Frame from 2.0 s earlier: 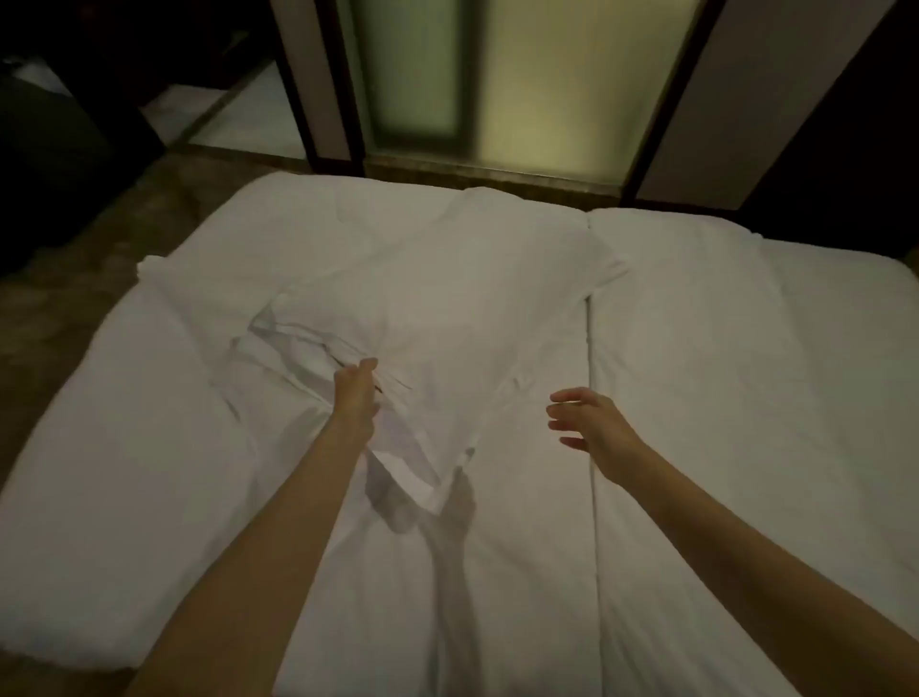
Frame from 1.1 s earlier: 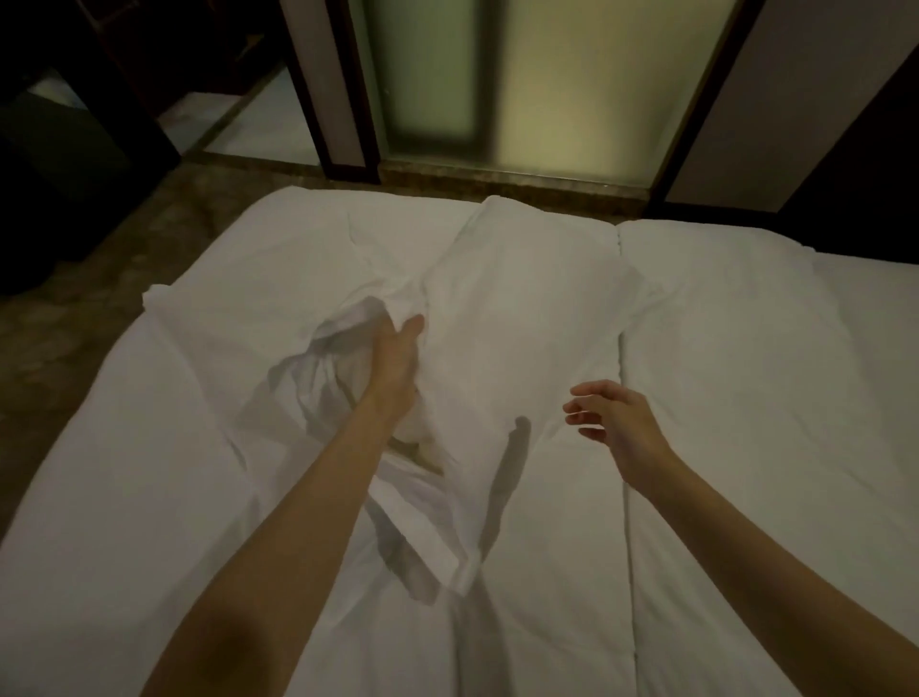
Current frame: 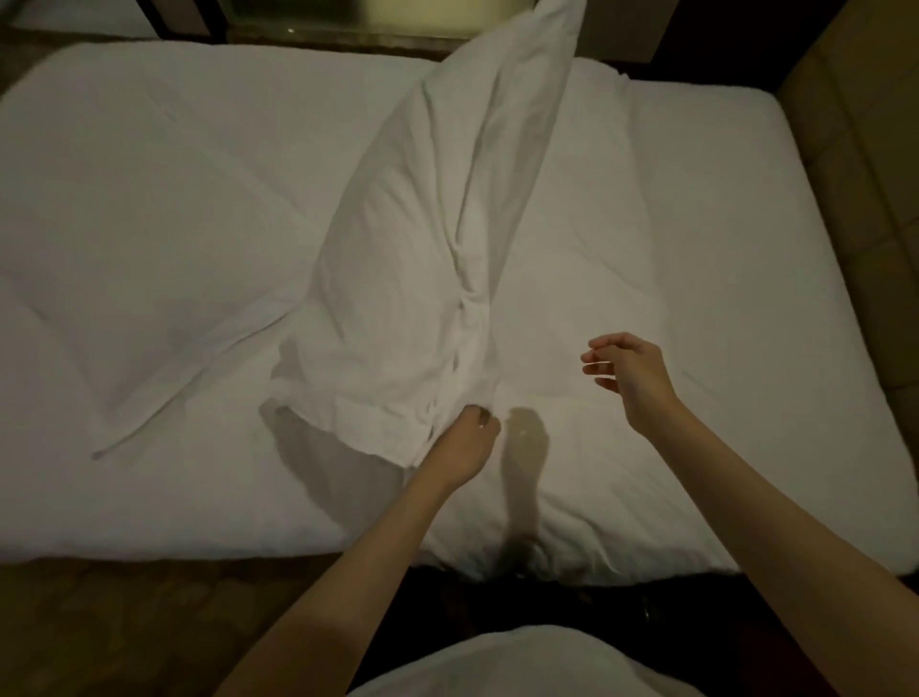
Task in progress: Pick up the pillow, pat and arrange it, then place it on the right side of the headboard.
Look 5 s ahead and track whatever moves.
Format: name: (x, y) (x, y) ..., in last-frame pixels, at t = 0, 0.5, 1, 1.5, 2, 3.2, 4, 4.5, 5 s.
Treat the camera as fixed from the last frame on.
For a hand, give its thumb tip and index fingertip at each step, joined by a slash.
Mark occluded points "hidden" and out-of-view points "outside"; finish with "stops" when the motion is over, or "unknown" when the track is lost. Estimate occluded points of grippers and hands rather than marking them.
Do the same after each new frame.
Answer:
white pillow: (424, 251) (466, 246) (472, 248) (482, 270) (542, 313) (847, 101) (870, 31) (787, 124) (784, 129)
left hand: (495, 421)/(486, 435) (479, 330)/(492, 342) (365, 226)/(376, 225) (376, 226)/(376, 247) (458, 229)/(467, 256) outside outside (808, 34)/(799, 33) (816, 50)/(829, 54)
right hand: (600, 358)/(591, 348) (566, 332)/(566, 327) (500, 248)/(546, 261) (513, 287)/(540, 284) (637, 311)/(641, 302) outside outside outside outside

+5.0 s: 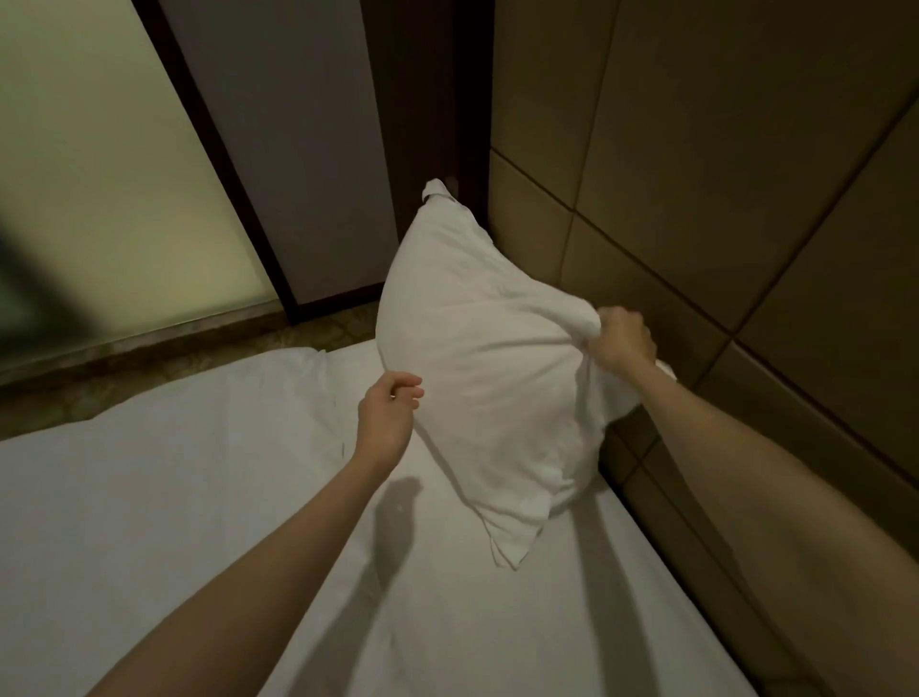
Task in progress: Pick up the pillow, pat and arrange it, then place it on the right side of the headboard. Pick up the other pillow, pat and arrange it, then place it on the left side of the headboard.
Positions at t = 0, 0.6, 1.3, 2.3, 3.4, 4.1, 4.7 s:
white pillow: (488, 366) (520, 378) (564, 423) (528, 306) stops
left hand: (399, 389)/(419, 382) (440, 430)/(465, 425) (479, 455)/(506, 451) unknown
right hand: (586, 334)/(593, 332) (665, 364)/(649, 367) (776, 430)/(765, 448) unknown

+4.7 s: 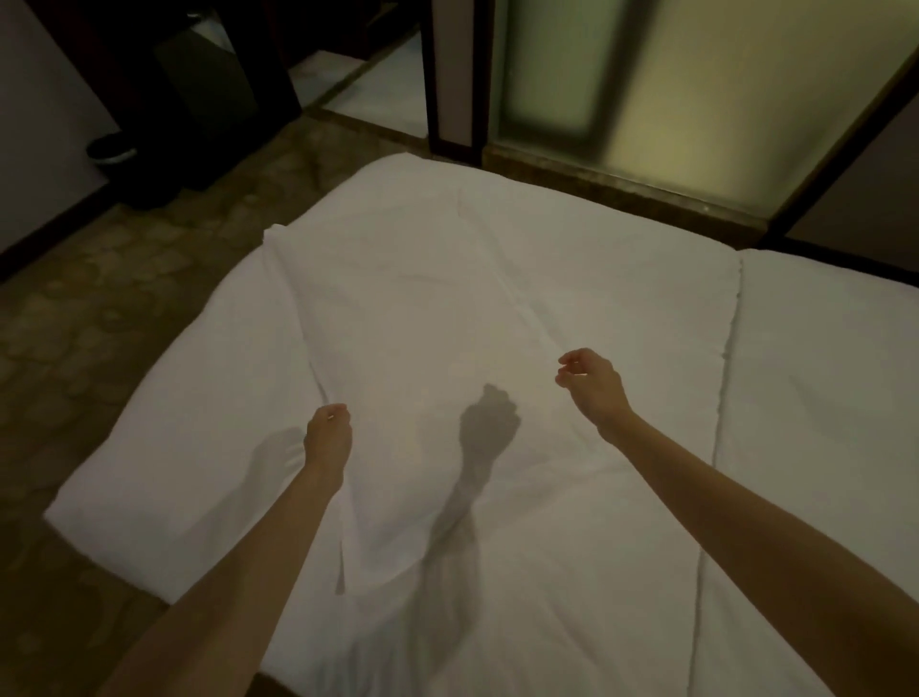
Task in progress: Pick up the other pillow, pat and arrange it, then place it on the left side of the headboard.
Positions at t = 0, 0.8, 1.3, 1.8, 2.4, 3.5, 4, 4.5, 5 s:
white pillow: (424, 374) (408, 334) (421, 362) (528, 441) outside (825, 686) (853, 696) outside outside
left hand: (342, 411)/(346, 408) (367, 344)/(337, 359) (376, 352)/(360, 352) (450, 356)/(429, 336) (884, 629)/(811, 548) (792, 560)/(753, 552) (841, 569)/(771, 522) outside outside
right hand: (561, 379)/(557, 364) (481, 313)/(509, 329) (491, 325)/(509, 337) (652, 369)/(661, 388) outside outside outside outside unknown

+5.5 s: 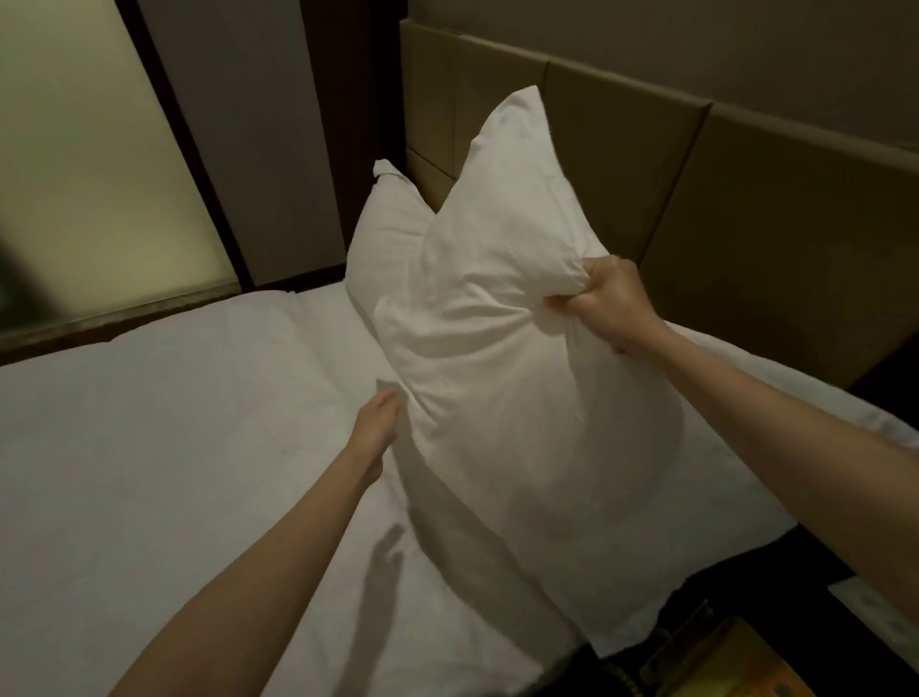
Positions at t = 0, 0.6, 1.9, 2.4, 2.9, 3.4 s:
white pillow: (553, 388) (544, 421) (605, 396) (587, 404) (591, 403) (588, 391)
left hand: (400, 401)/(402, 393) (420, 359)/(432, 358) (560, 272)/(559, 270) (543, 308)/(560, 291) (548, 300)/(540, 304) (558, 290)/(558, 282)
right hand: (550, 302)/(556, 302) (572, 359)/(578, 344) (652, 361)/(653, 361) (638, 408)/(653, 411) (671, 378)/(682, 386) (673, 374)/(667, 358)

